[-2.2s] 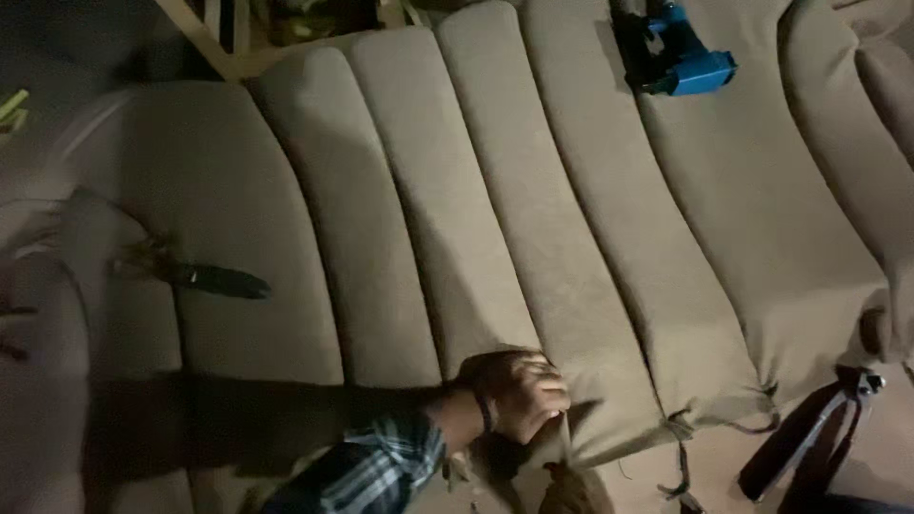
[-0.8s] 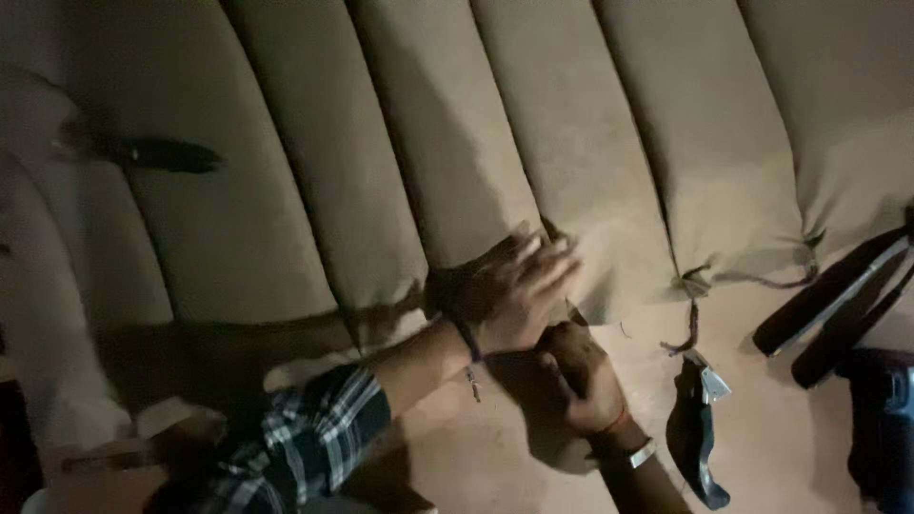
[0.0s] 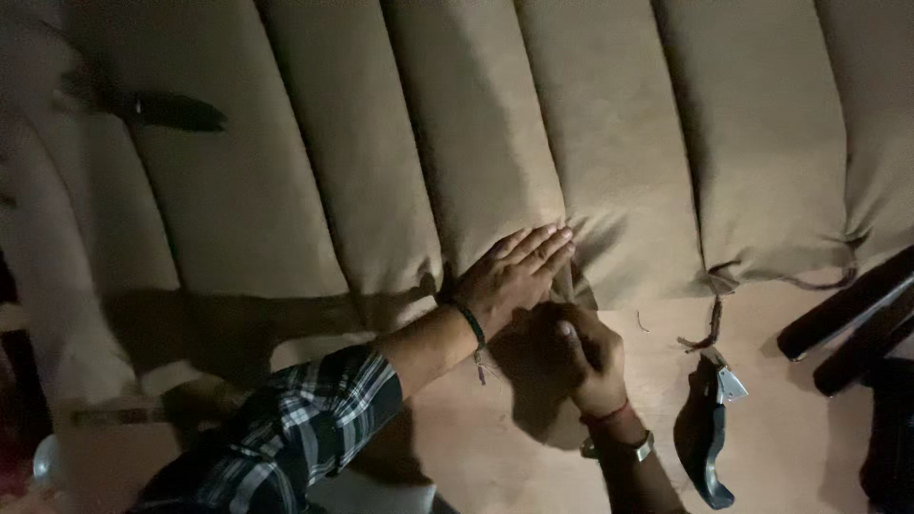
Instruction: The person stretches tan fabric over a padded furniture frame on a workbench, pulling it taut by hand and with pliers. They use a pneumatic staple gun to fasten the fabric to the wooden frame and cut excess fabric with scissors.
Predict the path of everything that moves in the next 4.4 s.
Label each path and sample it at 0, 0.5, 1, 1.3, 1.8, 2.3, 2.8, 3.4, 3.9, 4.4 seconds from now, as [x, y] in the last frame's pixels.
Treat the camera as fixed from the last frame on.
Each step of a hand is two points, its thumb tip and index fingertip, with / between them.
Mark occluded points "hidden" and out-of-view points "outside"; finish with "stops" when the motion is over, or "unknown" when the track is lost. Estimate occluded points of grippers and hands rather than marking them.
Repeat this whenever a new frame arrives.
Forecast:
blue pneumatic staple gun: [893, 435] [893, 435] [893, 435] outside [797, 348] [608, 263] [621, 254] [736, 319] outside [889, 361]
tan upholstery fabric: [478, 157] [476, 160] [475, 158] [474, 161] [460, 154] [457, 150] [444, 148] [438, 160] [463, 162] [311, 205]
left hand: [549, 277]/[572, 235] [550, 287]/[565, 237] [554, 292]/[569, 237] [555, 293]/[571, 238] [556, 295]/[573, 244] [570, 298]/[579, 256] [564, 310]/[582, 260] [559, 306]/[576, 264] [551, 306]/[571, 259] [531, 333]/[539, 298]
right hand: [563, 322]/[552, 311] [546, 267]/[547, 237] [843, 332]/[871, 312] outside [790, 359]/[789, 347] [600, 278]/[619, 280] [619, 280]/[634, 283] [711, 332]/[715, 327] [870, 366]/outside [743, 377]/[781, 354]

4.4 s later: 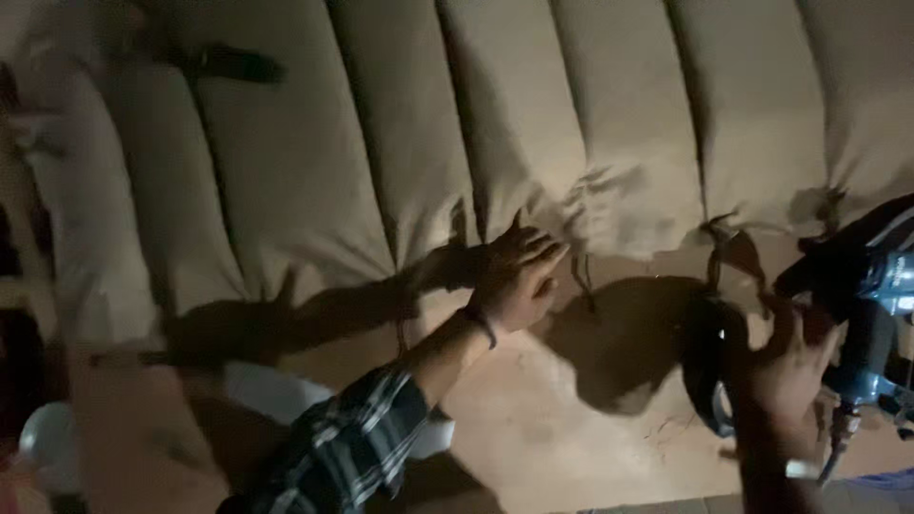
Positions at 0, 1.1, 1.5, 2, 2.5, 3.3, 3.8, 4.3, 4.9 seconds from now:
black curved-handle staple remover tool: [713, 368] [477, 328] [477, 297] [505, 313] [505, 316] [504, 320] [551, 376] [501, 345] [515, 349]
left hand: [548, 280]/[556, 248] [482, 263]/[484, 253] [476, 272]/[494, 254] [473, 279]/[496, 261] [470, 273]/[496, 256] [474, 270]/[495, 256] [472, 273]/[492, 254] [483, 272]/[496, 256] [483, 266]/[504, 249]
right hand: [739, 324]/[773, 302] [517, 358]/[533, 332] [517, 333]/[523, 323] [529, 347]/[539, 324] [514, 341]/[527, 326] [512, 333]/[524, 324] [543, 390]/[550, 371] [511, 367]/[521, 345] [519, 370]/[530, 355]

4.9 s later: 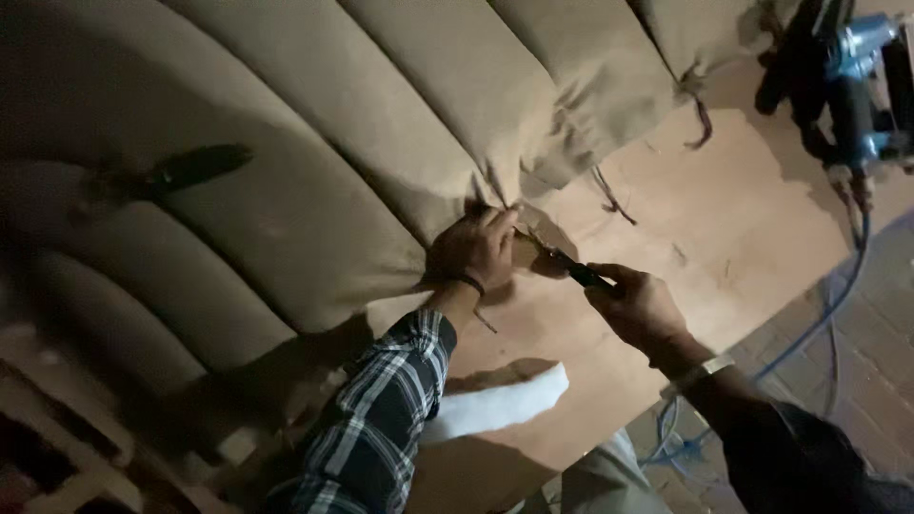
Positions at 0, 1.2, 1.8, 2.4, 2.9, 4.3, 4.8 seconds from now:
blue pneumatic staple gun: [860, 93] [860, 93] [860, 93] [860, 93] [912, 56] outside outside
black curved-handle staple remover tool: [583, 274] [581, 275] [580, 282] [642, 257] stops
long black pincers: [794, 60] [794, 60] [794, 60] [794, 60] [794, 60] [550, 312] [532, 345]
right hand: [592, 290]/[590, 274] [583, 287]/[583, 268] [580, 294]/[587, 273] [704, 191]/[745, 156] [849, 100]/[854, 85] [548, 316]/[532, 284] [538, 343]/[515, 321]

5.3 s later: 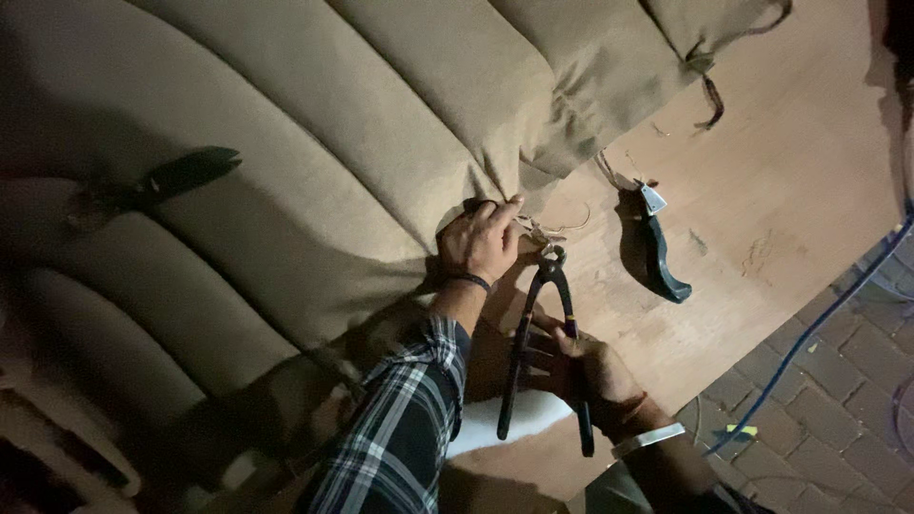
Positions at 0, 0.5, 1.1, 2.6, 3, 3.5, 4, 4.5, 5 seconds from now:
long black pincers: [547, 340] [555, 355] [547, 314] [523, 316] [530, 318] [598, 271] [732, 174] stops
tan upholstery fabric: [364, 136] [364, 136] [364, 136] [364, 136] [364, 136] [364, 136] [364, 136] [385, 148] [385, 133]
right hand: [559, 329]/[521, 314] [537, 362]/[531, 343] [555, 312]/[510, 303] [528, 310]/[495, 295] [515, 311]/[511, 308] [600, 320]/[596, 305] [667, 202]/[684, 165] [540, 241]/[536, 235] [526, 265]/[524, 272]

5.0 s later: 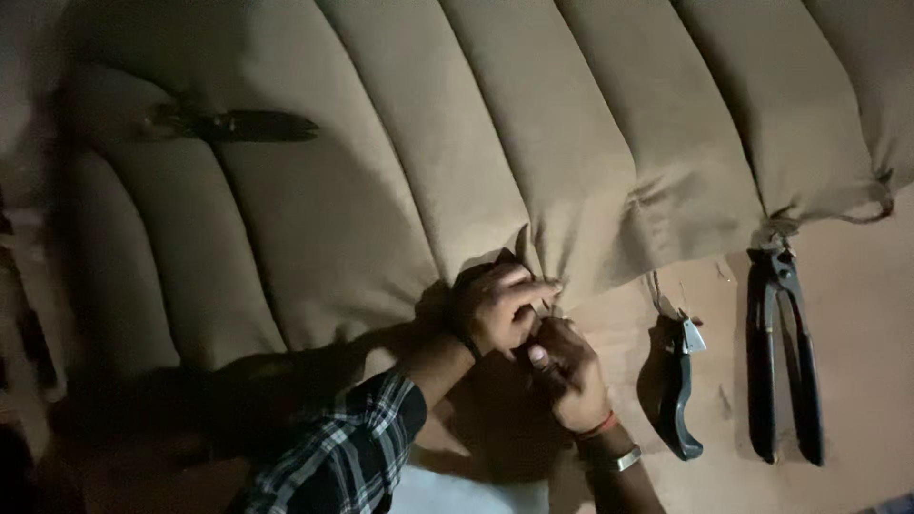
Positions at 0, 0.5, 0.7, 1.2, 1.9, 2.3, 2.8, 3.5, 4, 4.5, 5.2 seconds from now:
tan upholstery fabric: [457, 164] [469, 162] [471, 156] [467, 159] [468, 163] [467, 164] [467, 130] [467, 163] [468, 159] [472, 161] [467, 173]
left hand: [526, 309]/[554, 285] [506, 181]/[511, 171] [514, 209]/[513, 203] [512, 258]/[532, 249] [515, 258]/[544, 239] [513, 257]/[536, 247] [467, 85]/[469, 59] [537, 219]/[546, 215] [532, 251]/[535, 246] [527, 276]/[541, 250] [510, 292]/[531, 254]
right hand: [538, 345]/[533, 352] [543, 374]/[540, 365] [544, 375]/[548, 377] [567, 353]/[548, 357] [658, 339]/[623, 374] [540, 279]/[554, 257] [542, 286]/[550, 259] [544, 267]/[557, 255] [542, 270]/[559, 239] [550, 268]/[556, 281] [737, 332]/[764, 330]

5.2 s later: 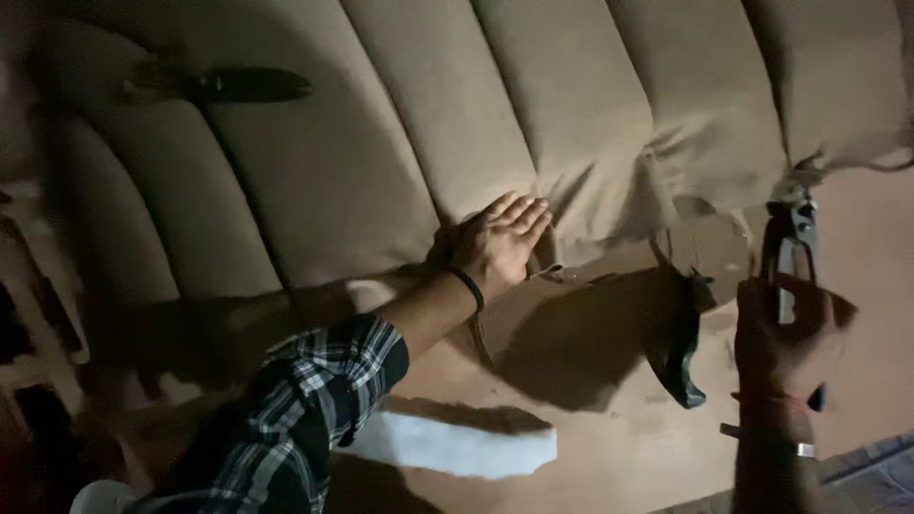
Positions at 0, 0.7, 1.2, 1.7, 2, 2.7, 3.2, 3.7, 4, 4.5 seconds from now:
blue pneumatic staple gun: hidden hidden [660, 269] [597, 239] [600, 236] [587, 230] [706, 319] [697, 206] [673, 189] [755, 166]
tan upholstery fabric: [471, 128] [485, 112] [472, 124] [459, 128] [475, 129] [469, 120] [480, 124] [492, 119] [486, 117] [488, 111]
left hand: [518, 252]/[539, 212] [521, 250]/[533, 215] [535, 249]/[549, 210] [549, 246]/[554, 218] [548, 257]/[549, 242] [550, 250]/[552, 226] [578, 257]/[602, 191] [607, 232]/[608, 197] [609, 237]/[606, 206] [606, 226]/[621, 175]

